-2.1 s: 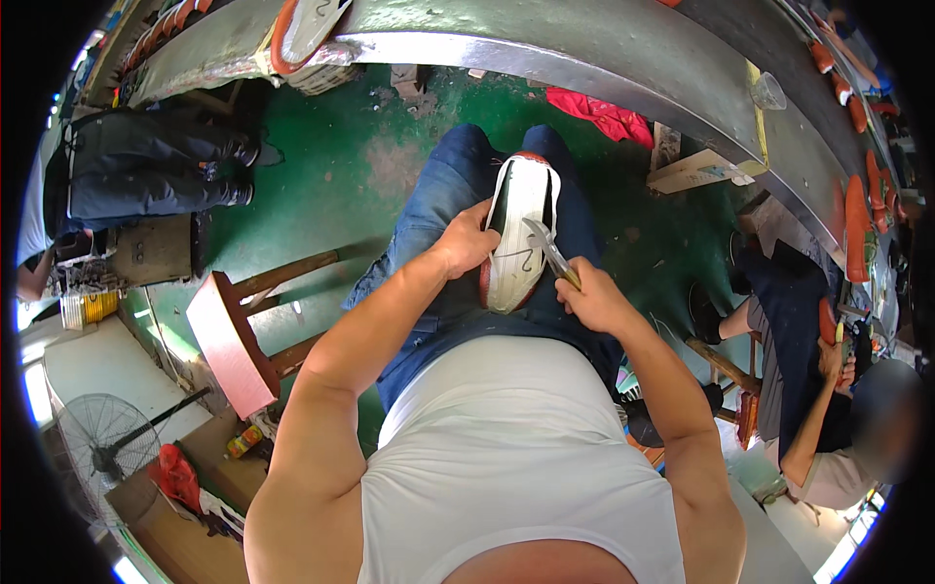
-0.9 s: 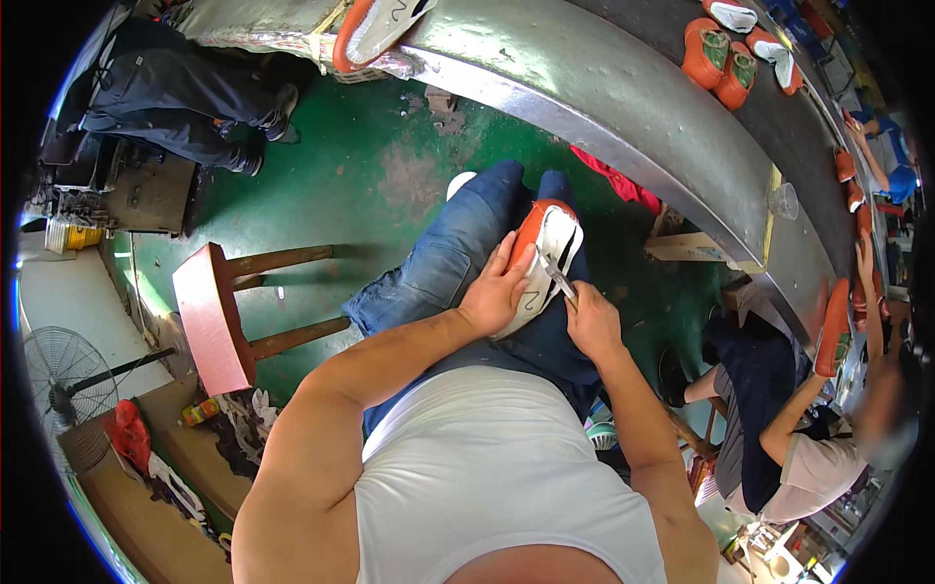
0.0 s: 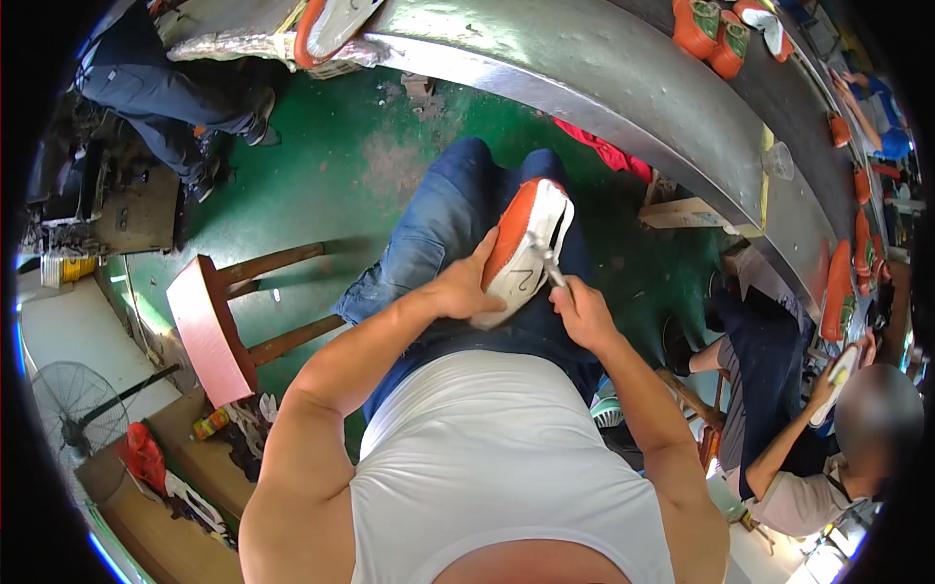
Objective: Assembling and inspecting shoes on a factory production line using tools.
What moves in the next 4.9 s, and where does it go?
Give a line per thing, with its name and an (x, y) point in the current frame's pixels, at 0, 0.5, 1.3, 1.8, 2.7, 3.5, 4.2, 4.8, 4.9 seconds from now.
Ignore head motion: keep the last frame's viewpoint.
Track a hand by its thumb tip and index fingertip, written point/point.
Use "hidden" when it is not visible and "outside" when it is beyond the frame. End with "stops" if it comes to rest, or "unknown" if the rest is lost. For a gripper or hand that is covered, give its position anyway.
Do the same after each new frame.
metal lasting pliers: (551, 267) (595, 269) (542, 296) (550, 276) (558, 300) (558, 344) (530, 314) (539, 310) (535, 307)
orange shoe marked 2: (526, 251) (519, 269) (525, 261) (531, 257) (521, 261) (529, 275) (519, 265) (530, 267) (526, 268)
left hand: (500, 298)/(493, 236) (564, 213)/(543, 196) (510, 249)/(513, 224) (520, 263)/(530, 221) (525, 259)/(521, 236) (468, 318)/(465, 306) (494, 268)/(504, 250) (515, 318)/(494, 250) (514, 322)/(491, 250)
right hand: (555, 291)/(559, 284) (586, 301)/(587, 287) (543, 320)/(552, 309) (545, 302)/(537, 305) (568, 331)/(572, 329) (574, 370)/(578, 351) (542, 337)/(547, 325) (545, 327)/(556, 321) (546, 323)/(556, 316)

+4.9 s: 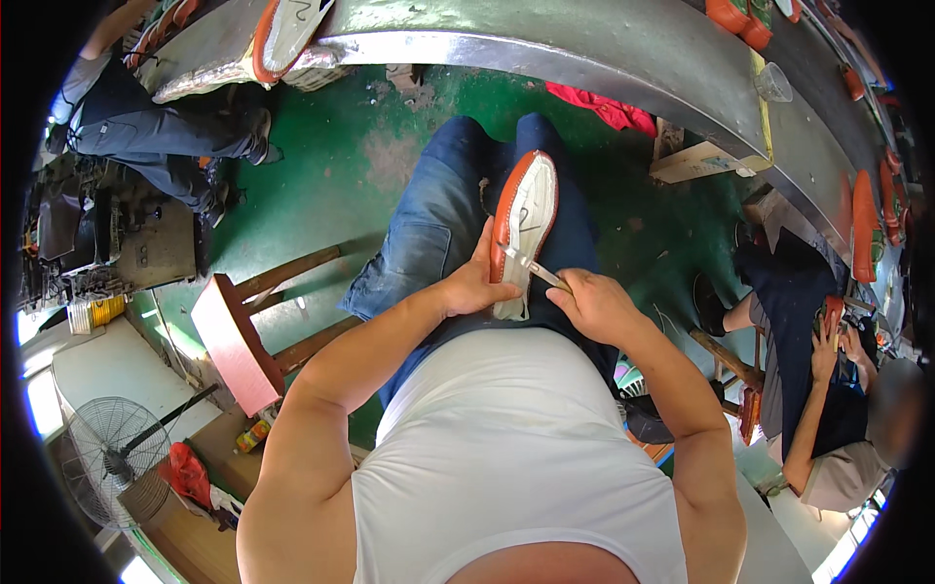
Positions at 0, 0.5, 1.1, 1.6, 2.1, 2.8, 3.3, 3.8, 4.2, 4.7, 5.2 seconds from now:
metal lasting pliers: (538, 272) (584, 237) (582, 231) (581, 228) (564, 231) (539, 223) (569, 186) (549, 200) (597, 172) (534, 200) (548, 195)
orange shoe marked 2: (522, 232) (508, 216) outside outside stops
orange shoe marked 2: (288, 32) (288, 32) (288, 32) (283, 30) (499, 223) stops
left hand: (519, 291)/(489, 221) (510, 184)/(513, 186) outside outside (504, 190)/(496, 140) (482, 176)/(485, 141) (508, 182)/(504, 143) (506, 188)/(501, 139) (494, 178)/(493, 141) (492, 175)/(492, 143) (497, 164)/(498, 142)
right hand: (550, 287)/(562, 279) (588, 250)/(571, 264) (590, 240)/(566, 254) (590, 238)/(566, 251) (563, 266)/(566, 257) (536, 260)/(531, 254) (570, 224)/(564, 211) (555, 241)/(556, 222) (591, 206)/(578, 198) (539, 230)/(542, 222) (553, 227)/(558, 228)

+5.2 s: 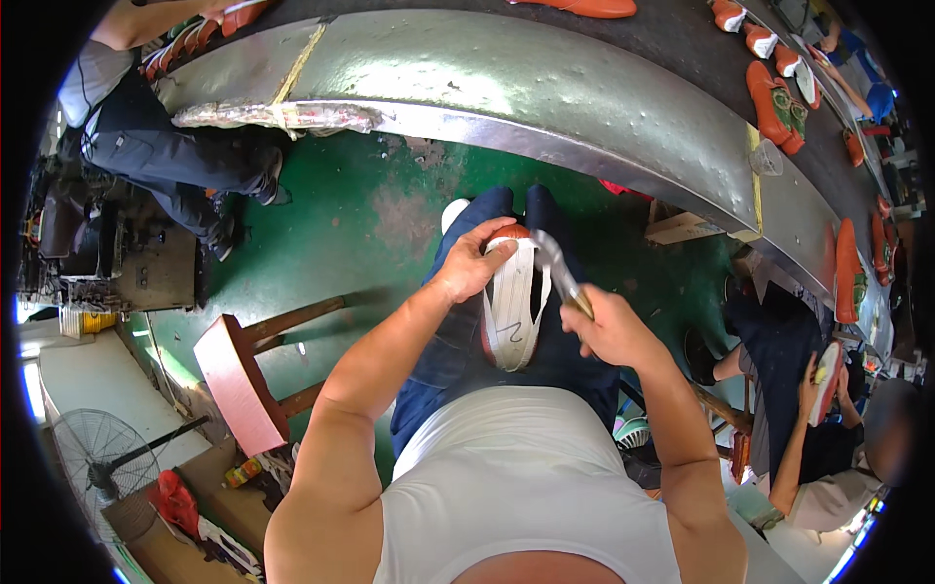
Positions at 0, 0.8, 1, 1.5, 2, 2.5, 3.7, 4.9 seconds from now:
metal lasting pliers: (562, 274) (589, 289) (576, 319) (546, 320) (569, 296) (557, 264) (563, 309) (596, 282)
orange shoe marked 2: (513, 298) (530, 294) (533, 293) (535, 287) (539, 287) (531, 290) (529, 298) (529, 301)
left hand: (515, 243)/(516, 220) (507, 327)/(517, 270) (515, 337)/(508, 281) (495, 273)/(504, 270) (524, 300)/(527, 262) (517, 310)/(504, 278) (506, 264)/(520, 269) (548, 277)/(532, 268)
right hand: (567, 305)/(570, 304) (576, 322)/(584, 312) (588, 348)/(585, 323) (557, 346)/(564, 328) (576, 319)/(581, 312) (563, 282)/(572, 283) (584, 339)/(583, 308) (596, 302)/(607, 310)

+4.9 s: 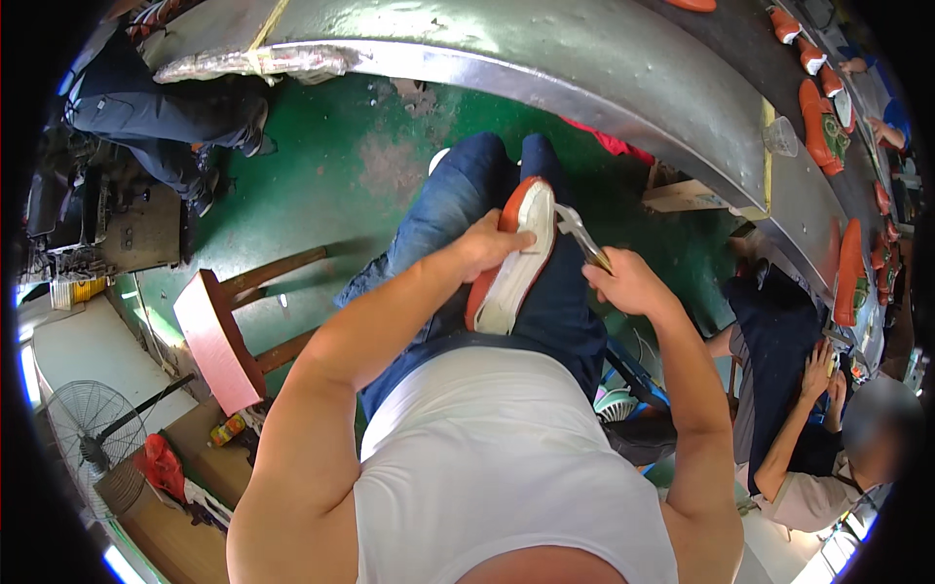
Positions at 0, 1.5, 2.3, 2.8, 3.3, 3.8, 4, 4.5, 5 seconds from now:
metal lasting pliers: (586, 242) (581, 247) (537, 305) stops
orange shoe marked 2: (511, 257) (522, 248) (532, 110) (532, 111) (526, 98) outside outside stops
left hand: (534, 233)/(518, 222) (511, 293)/(483, 233) (485, 79)/(561, 101) (483, 92)/(558, 103) (484, 68)/(549, 85) outside outside outside outside
right hand: (584, 265)/(596, 274) (567, 298)/(566, 305) (568, 314)/(582, 285) (553, 214)/(553, 205) (628, 46)/(640, 35) (640, 50)/(662, 33) (646, 59)/(667, 38) (649, 76)/(669, 48) (638, 62)/(659, 35)

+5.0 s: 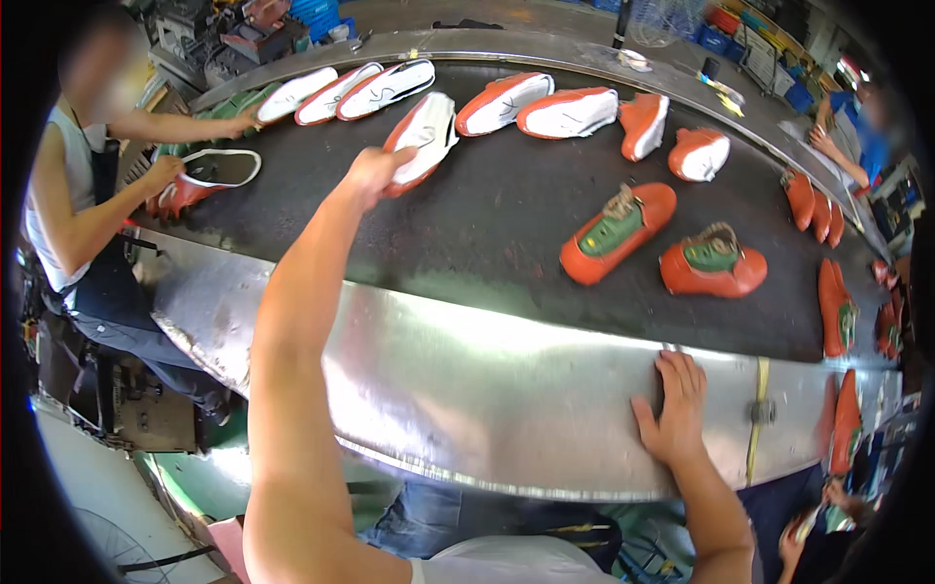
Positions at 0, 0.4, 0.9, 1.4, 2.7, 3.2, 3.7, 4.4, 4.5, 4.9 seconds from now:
metal lasting pliers: (562, 533) (562, 533) (562, 533) (562, 533) (547, 488) (567, 482) (572, 477) (550, 519) (545, 523) (569, 484)
orange shoe marked 5: (418, 143) outside outside outside outside (513, 579) (528, 569) (531, 566) (527, 557) (530, 569)
left hand: (416, 155)/(413, 166) (444, 576)/(434, 510) (541, 555)/(536, 532) (566, 550)/(540, 533) (504, 539)/(507, 510) (514, 526)/(515, 498) (508, 557)/(504, 514) (505, 546)/(505, 521) (500, 535)/(498, 515) (518, 547)/(513, 524)
right hand: (640, 404)/(664, 365) (582, 510)/(598, 478) (573, 543)/(575, 522) (581, 534)/(580, 528) (544, 567)/(548, 560) (555, 577)/(561, 570) (554, 552)/(570, 533) (570, 578)/(570, 564) (557, 583)/(562, 569) (572, 545)/(577, 531)

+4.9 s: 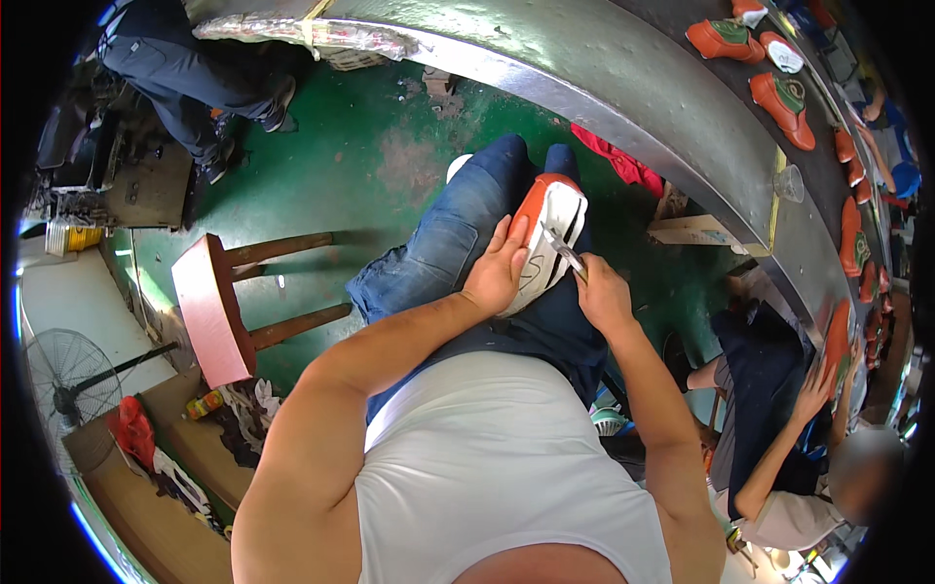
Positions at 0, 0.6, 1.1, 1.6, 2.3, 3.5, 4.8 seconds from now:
metal lasting pliers: (565, 253) (558, 223) (566, 267) (602, 276) (570, 270) (587, 245) (550, 327)
orange shoe marked 5: (542, 245) (533, 239) (528, 254) (533, 246) (538, 266) stops
left hand: (520, 250)/(521, 216) (525, 263)/(540, 228) (508, 297)/(506, 232) (587, 208)/(575, 184) (518, 250)/(521, 250) (536, 258)/(552, 223) (534, 270)/(526, 240)
right hand: (576, 274)/(584, 257) (568, 246)/(578, 252) (572, 282)/(569, 289) (585, 302)/(583, 293) (583, 299)/(596, 297) (592, 252)/(574, 267) (559, 344)/(564, 329)

